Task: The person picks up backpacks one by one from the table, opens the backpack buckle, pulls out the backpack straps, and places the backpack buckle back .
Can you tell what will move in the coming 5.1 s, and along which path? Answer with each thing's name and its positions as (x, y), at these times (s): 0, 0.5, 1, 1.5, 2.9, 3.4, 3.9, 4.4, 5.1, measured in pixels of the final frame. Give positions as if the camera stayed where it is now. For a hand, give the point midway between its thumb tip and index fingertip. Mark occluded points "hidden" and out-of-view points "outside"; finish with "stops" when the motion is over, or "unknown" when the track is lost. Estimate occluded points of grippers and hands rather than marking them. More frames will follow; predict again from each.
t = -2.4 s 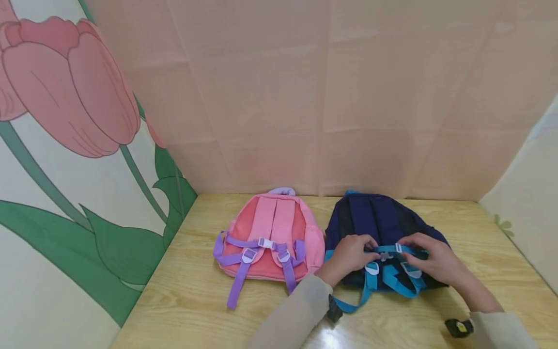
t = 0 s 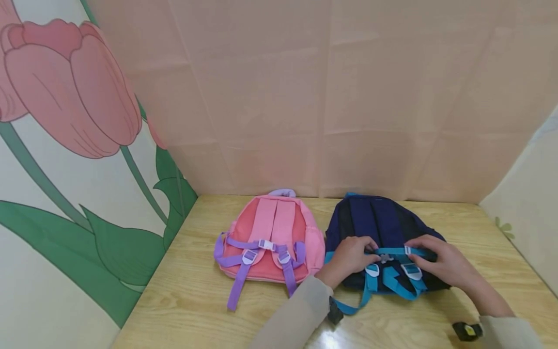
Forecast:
left hand: (390, 254) (390, 254) (390, 254) (391, 254) (393, 255) (394, 255) (395, 253) (371, 251) (305, 240)
right hand: (419, 254) (422, 254) (425, 254) (427, 253) (438, 255) (436, 255) (437, 254) (416, 242) (347, 238)

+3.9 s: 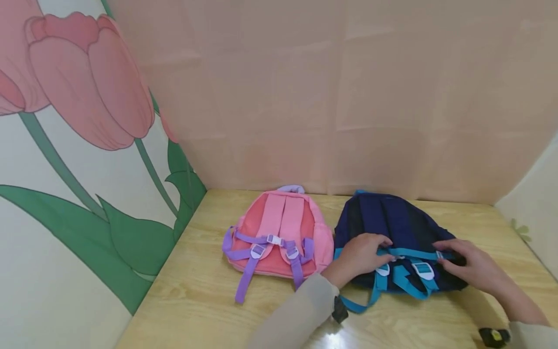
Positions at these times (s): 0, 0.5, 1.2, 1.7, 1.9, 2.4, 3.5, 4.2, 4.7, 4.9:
left hand: (405, 252) (380, 250) (314, 237) (288, 232) (284, 233) (281, 239) (281, 242) stops
right hand: (448, 255) (427, 242) (356, 236) (326, 234) (317, 233) (300, 233) (288, 243) stops

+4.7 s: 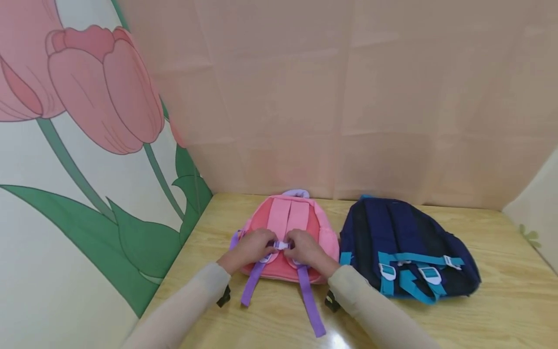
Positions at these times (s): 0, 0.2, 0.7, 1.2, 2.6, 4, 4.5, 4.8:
right hand: (295, 249) (295, 249) (296, 249) (299, 249) (287, 242) stops

